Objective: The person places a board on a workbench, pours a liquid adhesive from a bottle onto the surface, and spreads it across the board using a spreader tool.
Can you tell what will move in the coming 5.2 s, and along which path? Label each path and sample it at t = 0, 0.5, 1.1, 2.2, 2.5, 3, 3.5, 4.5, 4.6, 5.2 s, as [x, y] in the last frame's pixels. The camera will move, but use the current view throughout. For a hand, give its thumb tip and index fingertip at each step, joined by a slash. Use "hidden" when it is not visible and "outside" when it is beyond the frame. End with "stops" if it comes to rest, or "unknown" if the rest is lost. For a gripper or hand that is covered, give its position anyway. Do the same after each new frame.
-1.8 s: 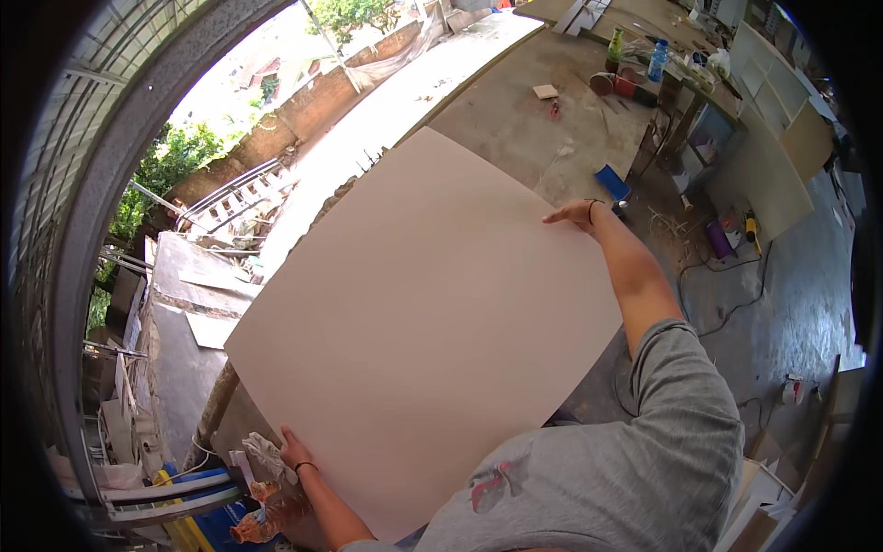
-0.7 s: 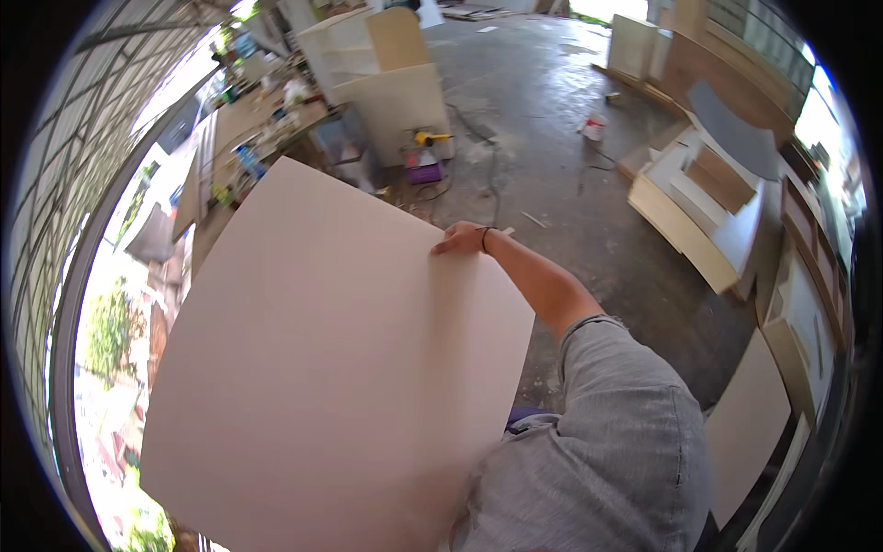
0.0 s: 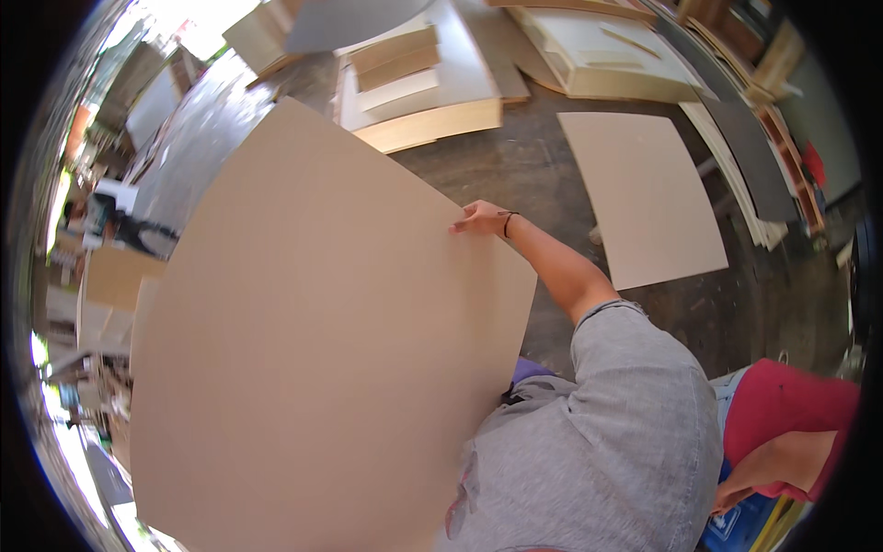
large pale beige sheet: [317, 338] [477, 160] [567, 185] [640, 196] [641, 199] [635, 191] [630, 200] stops
left hand: [265, 535]/[275, 535] [260, 245]/[263, 263] [458, 98]/[439, 116] [609, 119]/[591, 117] [612, 121]/[594, 118] [613, 122]/[597, 119] [578, 148]/[573, 135] [463, 281]/[460, 288] [460, 284]/[458, 292] [472, 167]/[465, 175]
right hand: [451, 230]/[458, 226] [628, 186]/[626, 190] [678, 281]/[678, 289] [660, 302]/[656, 311] [654, 308]/[652, 318] [655, 310]/[652, 322] [647, 305]/[645, 319] [498, 137]/[502, 140] [492, 132]/[497, 132] [666, 154]/[663, 157]

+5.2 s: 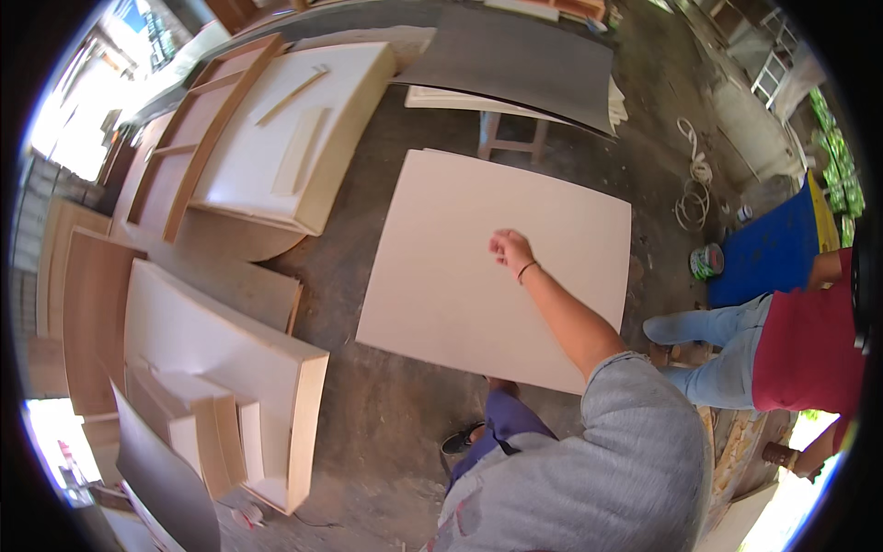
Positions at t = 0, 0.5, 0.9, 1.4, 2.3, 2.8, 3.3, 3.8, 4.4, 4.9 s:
dark gray laminate sheet: [517, 66] [520, 65] [524, 52] [532, 50] [623, 285] outside outside hidden hidden hidden
left hand: [406, 486]/[407, 487] [401, 444]/[398, 450] [408, 432]/[404, 440] [407, 428]/[403, 432] [346, 282]/[394, 278] [322, 346]/[344, 343] [444, 452]/[461, 449] outside outside outside/[735, 551]
right hand: [492, 232]/[491, 235] [562, 117]/[553, 133] [560, 106]/[559, 107] [580, 83]/[579, 81] [769, 349]/[767, 322] outside outside outside unknown

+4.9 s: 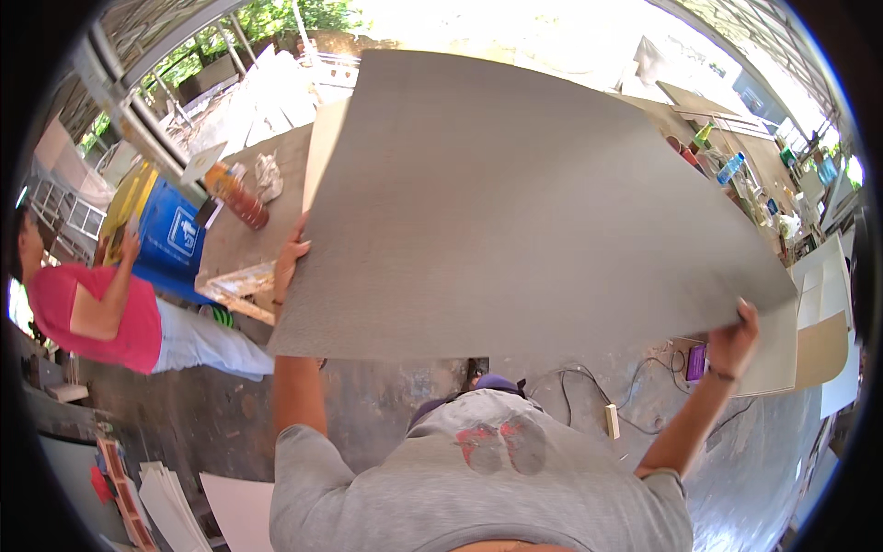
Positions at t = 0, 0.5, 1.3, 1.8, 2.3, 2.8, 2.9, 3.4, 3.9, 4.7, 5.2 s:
dark gray laminate sheet: [504, 214] [433, 156] [445, 184] [435, 162] [433, 161] [429, 160] [432, 157] [435, 154] [423, 156] [410, 152] [456, 153]
left hand: [308, 245]/[318, 211] [290, 223]/[289, 204] [304, 238]/[289, 241] [304, 234]/[291, 244] [307, 229]/[293, 238] [308, 230]/[293, 240] [309, 227]/[294, 238] [328, 293]/[299, 257] [338, 290]/[307, 259] [335, 283]/[302, 265] [306, 273]/[290, 276]
right hand: [744, 304]/[739, 294] [577, 216]/[568, 211] [617, 167]/[629, 166] [572, 183]/[588, 188] [571, 181]/[587, 184] [568, 178]/[585, 178] [569, 177]/[586, 175] [590, 237]/[585, 199] [584, 233]/[582, 204] [538, 236]/[537, 207] [586, 162]/[587, 158]

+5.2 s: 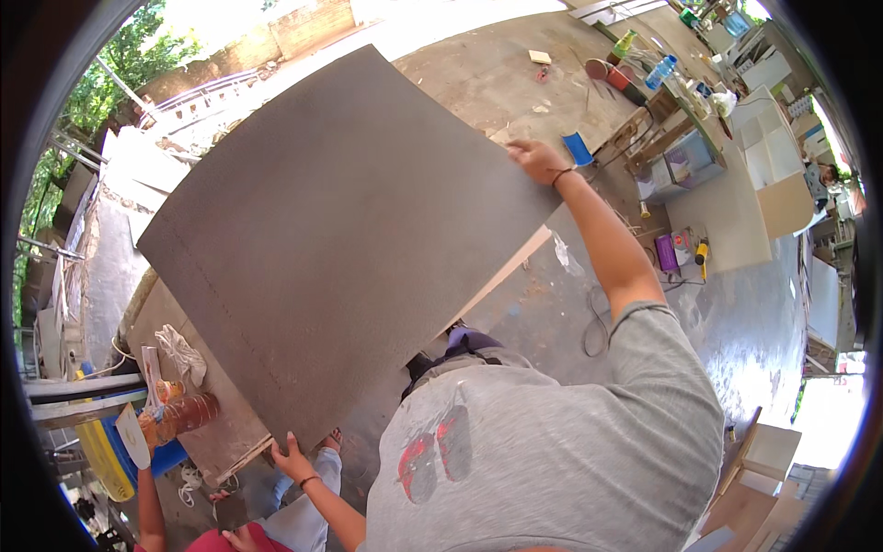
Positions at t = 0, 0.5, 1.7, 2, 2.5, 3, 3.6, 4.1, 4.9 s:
dark gray laminate sheet: [352, 228] [329, 244] [311, 267] [319, 264] [323, 261] [342, 228] [319, 235] [313, 237] [339, 215]
blue-backed sandpaper piece: [577, 149] hidden [268, 399] [251, 416] [266, 367] [284, 319] [264, 328] [213, 219] [258, 291]
left hand: [287, 433]/[273, 437] [285, 440]/[291, 444] [305, 440]/[305, 438] [305, 443]/[302, 439] [303, 446]/[296, 445] [295, 451]/[282, 434] [267, 431]/[260, 434] [277, 437]/[276, 445] [264, 439]/[263, 446]
right hand: [514, 157]/[510, 146] [573, 151]/[573, 145] [325, 404]/[312, 413] [299, 430]/[281, 434] [553, 168]/[553, 151] [306, 351]/[288, 338] [306, 338]/[282, 339] [224, 251]/[214, 233] [281, 292]/[261, 280]

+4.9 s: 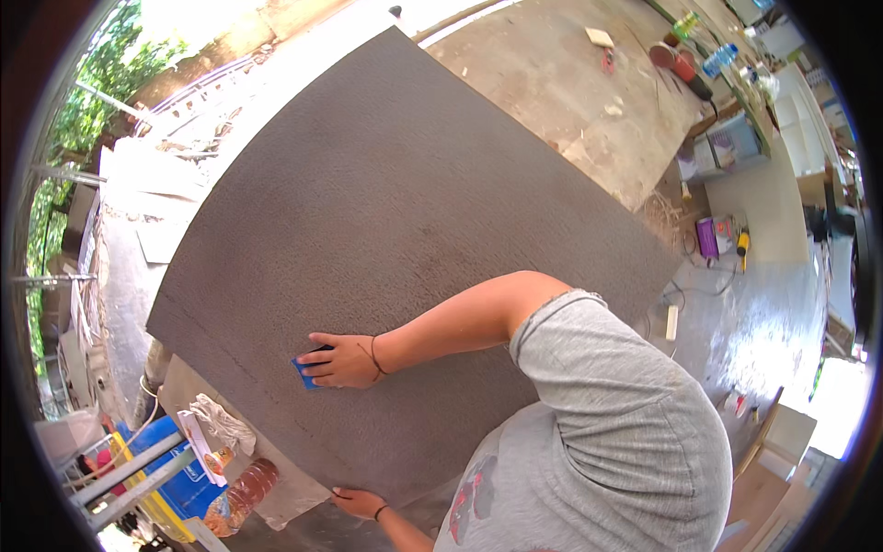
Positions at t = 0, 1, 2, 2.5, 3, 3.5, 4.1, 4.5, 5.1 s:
dark gray laminate sheet: [386, 248] [381, 260] [370, 297] [369, 289] [355, 308] [364, 294] stops
blue-backed sandpaper piece: [309, 370] [536, 115] [404, 250] [382, 459] [587, 78] [573, 148] stops
plastic bottle of amber glue: [243, 495] [243, 495] [243, 495] [243, 495] [243, 495] [243, 495] [245, 501] [275, 529] [292, 529]
white glue-stained spreader: [204, 537] [204, 537] [204, 537] [204, 537] [204, 537] [204, 537] [209, 522] outside [603, 474]
left hand: [333, 490]/[330, 492] [323, 470]/[316, 475] [360, 482]/[355, 475] [358, 483]/[358, 477] [345, 493]/[345, 489] [285, 498]/[273, 505] [245, 485]/[216, 494] [299, 525]/[251, 521] [310, 535]/[257, 497]
right hand: [336, 365]/[308, 351] [545, 170]/[541, 147] [409, 298]/[402, 264] [406, 493]/[392, 481] [600, 78]/[600, 69] [595, 190]/[588, 153] [422, 536]/[408, 525] outside [635, 392]/[641, 343]

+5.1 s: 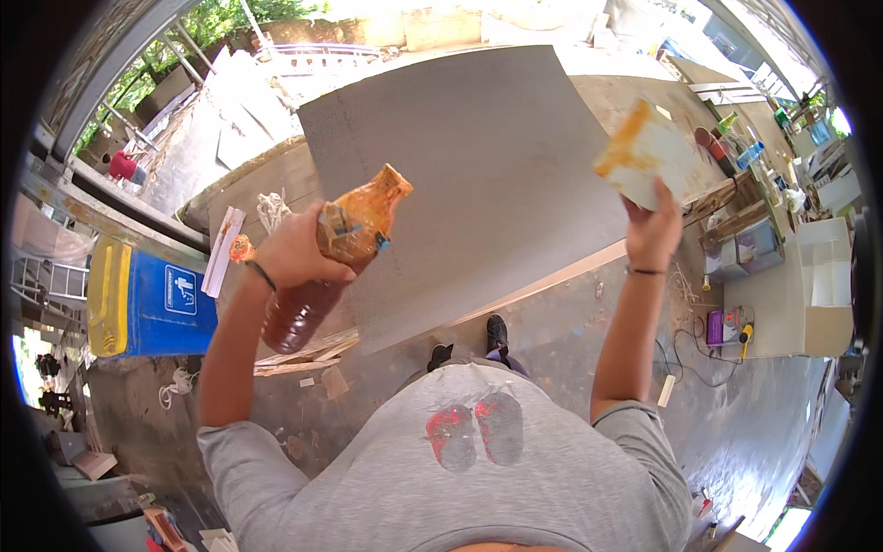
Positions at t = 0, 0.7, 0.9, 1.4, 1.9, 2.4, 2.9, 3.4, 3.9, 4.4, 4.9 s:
dark gray laminate sheet: [462, 186] [462, 186] [462, 186] [462, 186] [462, 186] [462, 186] [462, 186] [462, 186] [462, 186] [469, 207] [467, 196]
plastic bottle of amber glue: [335, 255] [362, 141] [379, 123] [442, 62] [303, 152] [340, 138] [249, 204] [223, 304] stops
white glue-stained spreader: [646, 156] [728, 288] [731, 283] [734, 288] [720, 209] [458, 59] [525, 132] [586, 131] [589, 138] [580, 140] [556, 137]
left hand: [348, 273]/[330, 211] [351, 158]/[340, 137] [365, 135]/[351, 111] [443, 64]/[440, 39] [306, 161]/[299, 118] [347, 155]/[318, 118] [269, 208]/[228, 191] [239, 292]/[204, 300] [261, 312]/[258, 323] [384, 324]/[373, 329] [378, 320]/[365, 328]
right hand: [656, 188]/[656, 173] [718, 304]/[722, 298] [722, 299]/[726, 295] [728, 304]/[729, 303] [718, 232]/[718, 232] [473, 90]/[450, 68] [544, 140]/[540, 134] [610, 144]/[609, 132] [606, 146]/[606, 136] [598, 155]/[596, 143] [563, 136]/[566, 126]

